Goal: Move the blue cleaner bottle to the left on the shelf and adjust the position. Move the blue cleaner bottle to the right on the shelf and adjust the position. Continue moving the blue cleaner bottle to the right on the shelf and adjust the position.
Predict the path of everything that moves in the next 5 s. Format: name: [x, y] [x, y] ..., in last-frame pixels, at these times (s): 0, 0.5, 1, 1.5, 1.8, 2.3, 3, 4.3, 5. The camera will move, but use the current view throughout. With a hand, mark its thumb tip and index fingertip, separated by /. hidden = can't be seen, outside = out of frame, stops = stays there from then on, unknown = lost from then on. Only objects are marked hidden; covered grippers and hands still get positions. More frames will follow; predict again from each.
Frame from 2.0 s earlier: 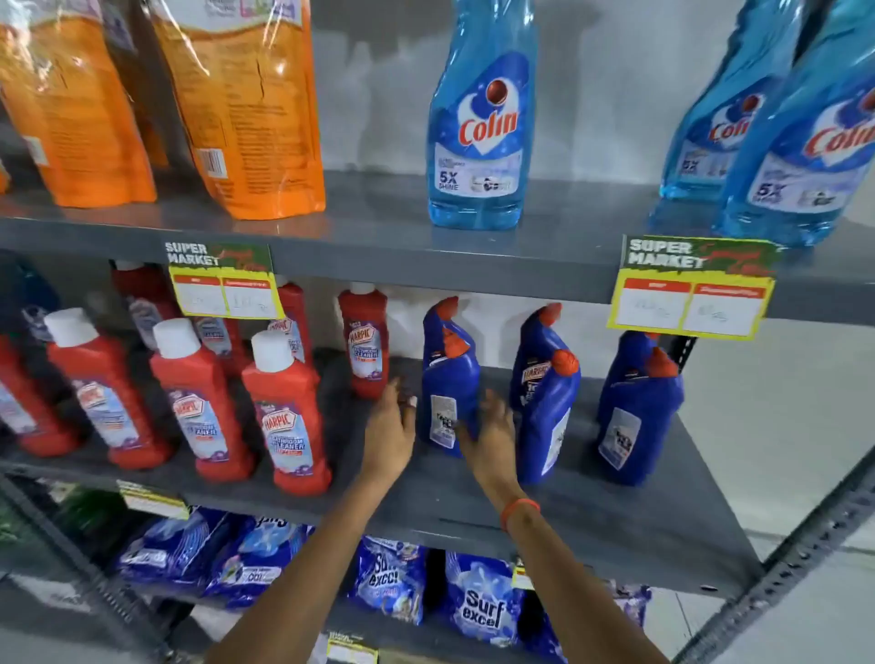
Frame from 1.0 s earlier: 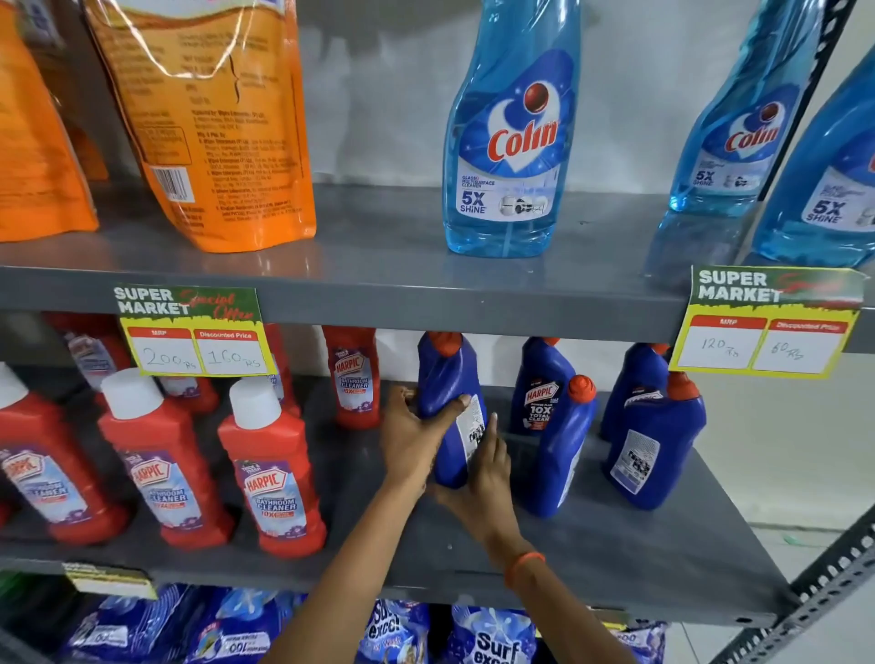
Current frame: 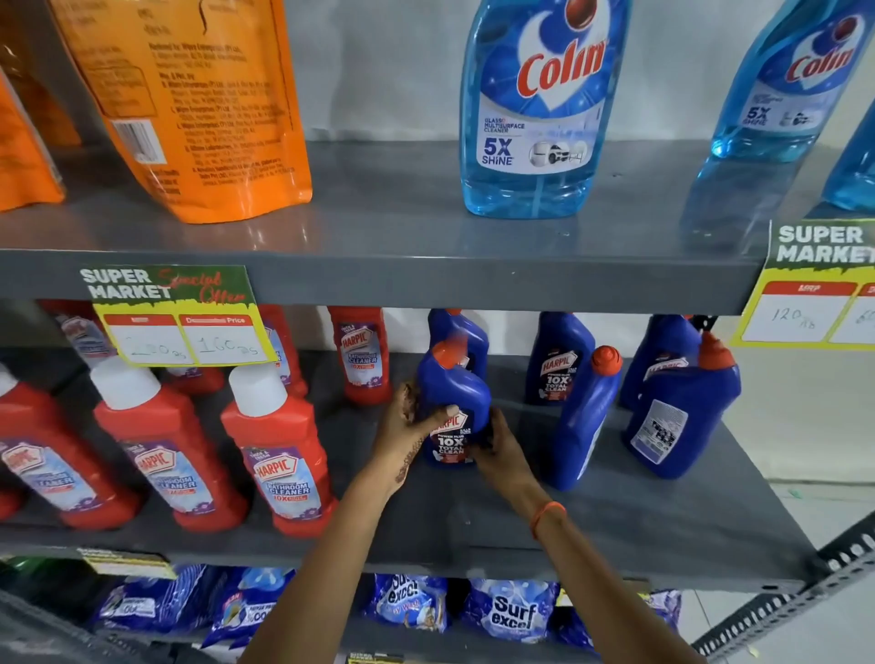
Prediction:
blue Harpic cleaner bottle: [585, 419] [585, 419] [591, 410] [589, 402] [588, 408] [581, 413] [604, 410] stops
blue Harpic cleaner bottle: [681, 411] [681, 411] [681, 411] [681, 411] [681, 411] [681, 411] [681, 411] [737, 417] [709, 416]
left hand: [463, 413]/[439, 379] [592, 430]/[553, 383] [599, 408]/[579, 385] [642, 400]/[588, 365] [603, 395]/[587, 366] [588, 409]/[580, 366] [638, 407]/[598, 339] [748, 367]/[746, 358] [719, 411]/[706, 394]
right hand: [470, 450]/[474, 408] [604, 468]/[611, 439] [596, 477]/[590, 448] [582, 471]/[595, 452] [580, 478]/[607, 449] [575, 470]/[591, 439] [627, 451]/[644, 424] [704, 467]/[718, 440] [719, 454]/[714, 421]

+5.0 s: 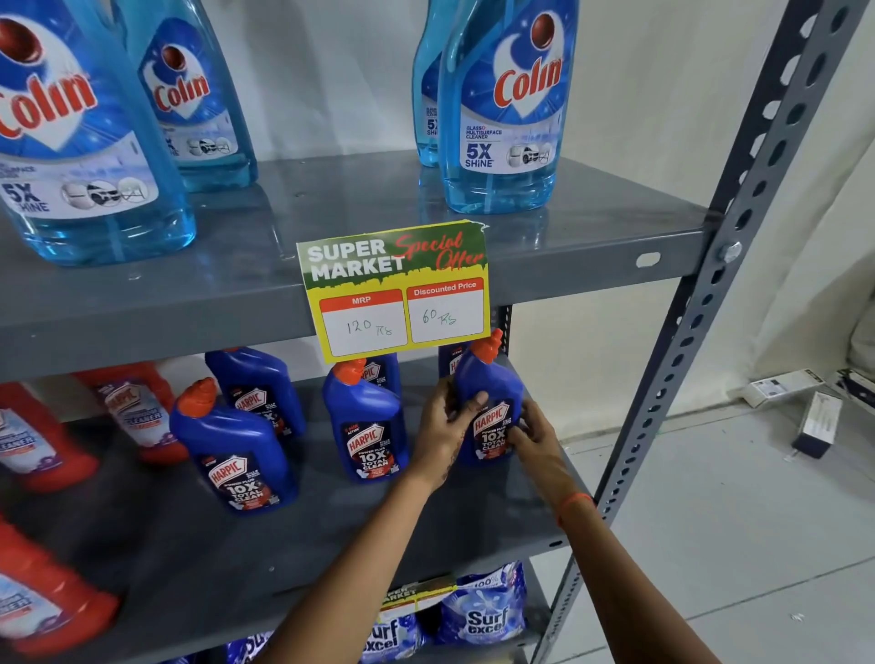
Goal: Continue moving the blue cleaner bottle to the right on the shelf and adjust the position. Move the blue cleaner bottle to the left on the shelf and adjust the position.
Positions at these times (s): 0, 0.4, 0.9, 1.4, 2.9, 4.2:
blue Harpic cleaner bottle: [366, 423] [366, 423] [366, 423] [366, 423] [386, 477] [377, 489]
blue Harpic cleaner bottle: [488, 401] [493, 407] [522, 461] [519, 451] [518, 461] [518, 461]
left hand: [484, 397]/[478, 382] [486, 456]/[475, 433] [513, 515]/[498, 487] [513, 510]/[492, 478] [369, 530]/[361, 507] [286, 486]/[258, 456]
right hand: [509, 432]/[501, 403] [518, 456]/[509, 433] [548, 514]/[539, 488] [545, 507]/[536, 484] [405, 524]/[418, 492] [319, 473]/[326, 443]

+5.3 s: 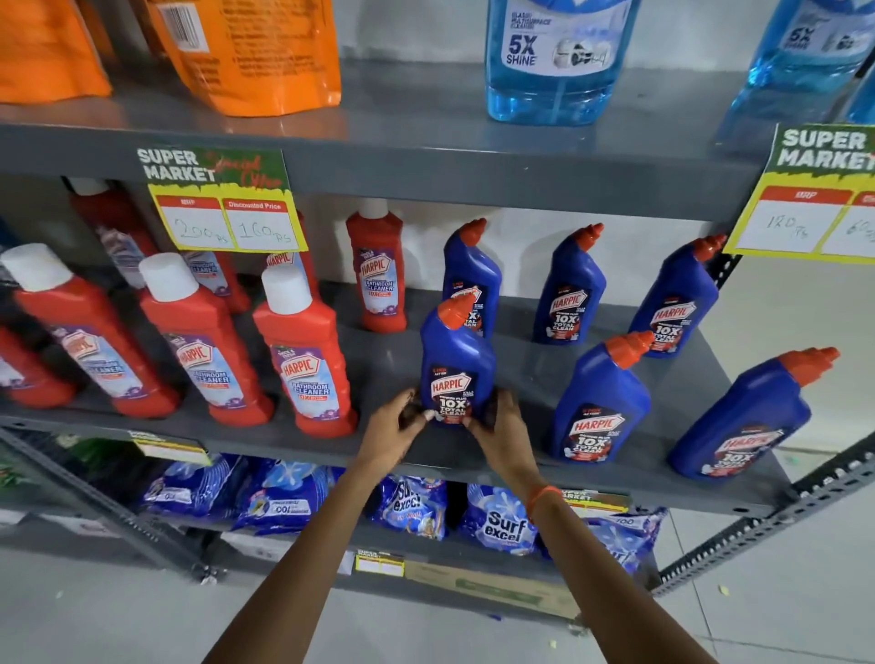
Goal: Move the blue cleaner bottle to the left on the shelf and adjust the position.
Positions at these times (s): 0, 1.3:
blue Harpic cleaner bottle: [455, 364] [446, 383]
left hand: [431, 416]/[426, 395] [429, 447]/[411, 421]
right hand: [465, 423]/[485, 395] [473, 451]/[497, 426]

